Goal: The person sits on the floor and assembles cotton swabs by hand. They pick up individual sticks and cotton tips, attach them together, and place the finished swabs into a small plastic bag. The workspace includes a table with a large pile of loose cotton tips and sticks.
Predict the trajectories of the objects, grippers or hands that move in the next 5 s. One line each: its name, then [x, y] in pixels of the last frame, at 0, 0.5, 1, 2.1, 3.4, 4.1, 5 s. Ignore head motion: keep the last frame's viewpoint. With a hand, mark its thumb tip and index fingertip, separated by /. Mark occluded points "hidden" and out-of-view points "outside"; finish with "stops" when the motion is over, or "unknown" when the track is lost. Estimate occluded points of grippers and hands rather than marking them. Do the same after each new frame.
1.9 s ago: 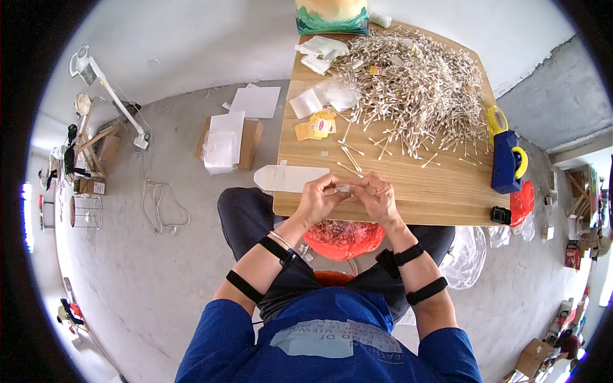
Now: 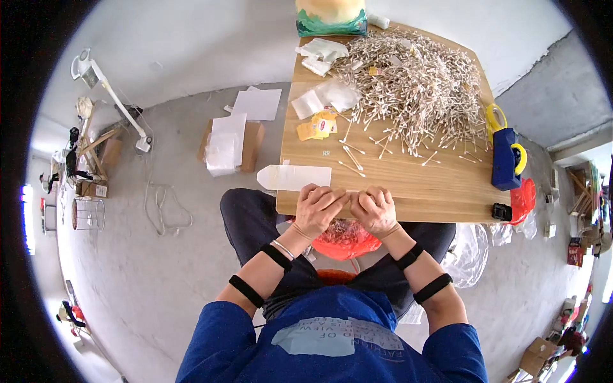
clear packet of cotton swabs: [348, 196] [347, 190] [348, 192] [351, 192] [376, 241] [373, 244] [370, 250]
left hand: [339, 206]/[346, 195] [344, 192]/[342, 185] [343, 190]/[343, 190] [343, 183]/[344, 181] [372, 258]/[385, 240] [380, 270]/[391, 251] [383, 271]/[390, 257]
right hand: [356, 209]/[353, 200] [352, 192]/[354, 186] [354, 191]/[352, 189] [360, 188]/[362, 183] [370, 205]/[347, 199] [367, 205]/[345, 203] [362, 227]/[343, 211]

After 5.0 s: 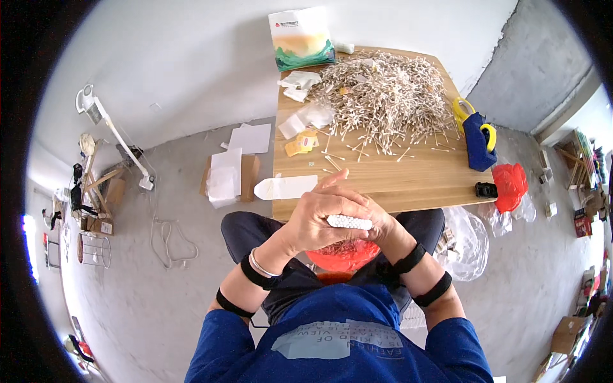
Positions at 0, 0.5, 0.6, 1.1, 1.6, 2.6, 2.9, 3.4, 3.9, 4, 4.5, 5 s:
clear packet of cotton swabs: [350, 222] [350, 225] [350, 226] [356, 223] [345, 211] [333, 194] [333, 194] [347, 192] [348, 197] [349, 198] [351, 195] [351, 193]
left hand: [364, 237]/[366, 220] [366, 235]/[366, 223] [366, 236]/[366, 223] [360, 239]/[365, 215] [353, 222]/[355, 201] [343, 202]/[342, 181] [346, 204]/[343, 182] [349, 208]/[345, 183] [349, 210]/[345, 184] [351, 211]/[348, 186] [348, 208]/[341, 181] [349, 204]/[341, 177]
right hand: [341, 205]/[325, 196] [338, 210]/[324, 201] [339, 208]/[325, 203] [341, 197]/[325, 198] [344, 181]/[330, 184] [354, 192]/[360, 188] [344, 207]/[345, 178] [356, 201]/[359, 186] [349, 210]/[353, 187] [350, 210]/[354, 189] [350, 206]/[356, 187] [351, 204]/[357, 184]

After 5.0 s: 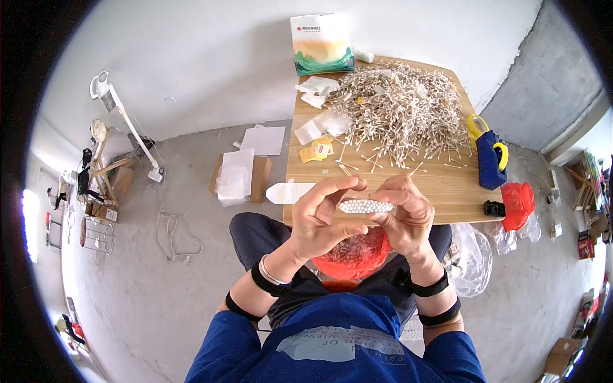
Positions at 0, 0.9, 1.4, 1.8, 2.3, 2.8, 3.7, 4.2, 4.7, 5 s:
clear packet of cotton swabs: [366, 206] [365, 205] [364, 204] [367, 196] [361, 188] [365, 189] [373, 190] [369, 205] [345, 204] [346, 194]
left hand: [363, 218]/[358, 191] [360, 212]/[356, 194] [362, 210]/[358, 192] [360, 204]/[356, 184] [356, 200]/[352, 184] [358, 199]/[354, 183] [363, 203]/[357, 180] [356, 211]/[354, 197] [329, 184]/[342, 183] [340, 195]/[340, 182]
right hand: [365, 217]/[372, 198] [364, 214]/[369, 197] [365, 214]/[370, 195] [367, 208]/[374, 187] [360, 206]/[366, 193] [360, 199]/[366, 181] [367, 198]/[370, 183] [363, 221]/[369, 202] [357, 221]/[339, 216] [366, 194]/[367, 164]

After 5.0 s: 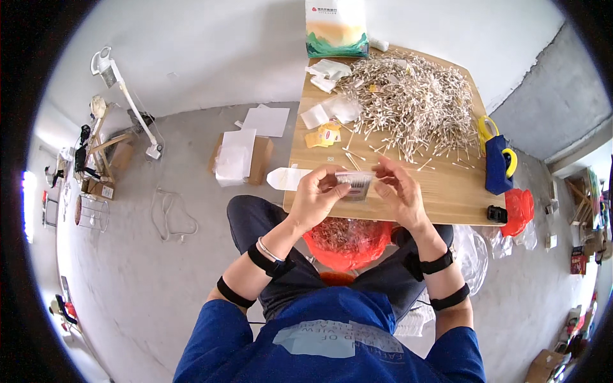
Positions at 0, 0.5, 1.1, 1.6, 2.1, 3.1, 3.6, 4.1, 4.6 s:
clear packet of cotton swabs: [354, 186] [351, 199] [350, 202] [354, 204] [352, 199] [351, 202] [351, 201] [350, 201] [350, 193]
left hand: [348, 186]/[348, 173] [348, 203]/[348, 194] [348, 204]/[349, 198] [350, 208]/[351, 203] [350, 200]/[349, 198] [345, 202]/[347, 201] [343, 205]/[349, 199] [340, 211]/[349, 199] [341, 203]/[348, 193]
right hand: [374, 188]/[379, 157] [356, 201]/[355, 193] [354, 205]/[353, 197] [356, 208]/[355, 202] [353, 201]/[354, 194] [354, 202]/[352, 199] [358, 205]/[356, 199] [360, 210]/[355, 200] [360, 204]/[354, 191]

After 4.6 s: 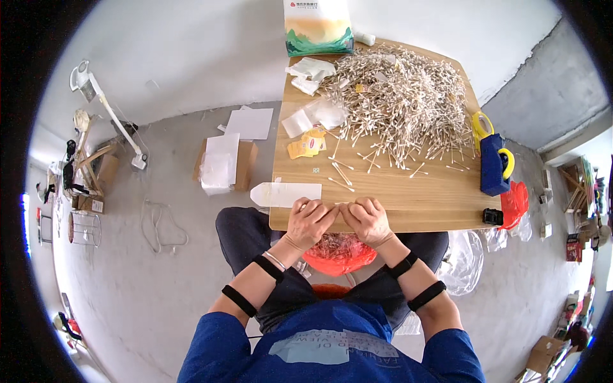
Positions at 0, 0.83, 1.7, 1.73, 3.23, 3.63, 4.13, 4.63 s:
clear packet of cotton swabs: [339, 209] [339, 206] [351, 254] [353, 255] hidden hidden hidden hidden
empty clear plastic bag: hidden hidden hidden hidden [327, 115] [333, 119] [347, 124] [292, 183]
left hand: [330, 219]/[337, 208] [328, 211]/[335, 205] [336, 240]/[336, 237] [335, 236]/[334, 234] [290, 201]/[272, 185] [294, 202]/[276, 186] [292, 198]/[276, 182] [285, 184]/[282, 180]
right hand: [350, 219]/[343, 207] [352, 217]/[344, 204] [361, 252]/[361, 245] [367, 251]/[368, 245] [331, 128]/[335, 111] [340, 128]/[342, 127] [352, 122]/[353, 118] [301, 180]/[299, 177]

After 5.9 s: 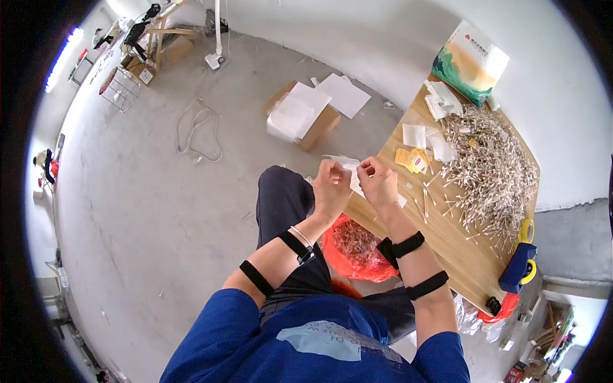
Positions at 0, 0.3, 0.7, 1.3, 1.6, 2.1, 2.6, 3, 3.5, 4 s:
empty clear plastic bag: [344, 165] [335, 153] [335, 165] [336, 167] [337, 160] [339, 162] [339, 156] [336, 165] [335, 167] [343, 169]
left hand: [347, 172]/[339, 167] [339, 170]/[333, 167] [342, 179]/[332, 173] [341, 176]/[329, 175] [341, 169]/[337, 168] [337, 164]/[337, 167] [335, 165]/[335, 166] [329, 167]/[330, 171] [331, 166]/[330, 172] [346, 170]/[339, 165]
right hand: [361, 168]/[363, 166] [352, 160]/[354, 157] [352, 164]/[351, 161] [362, 157]/[360, 152] [354, 162]/[353, 164] [350, 162]/[352, 166] stops

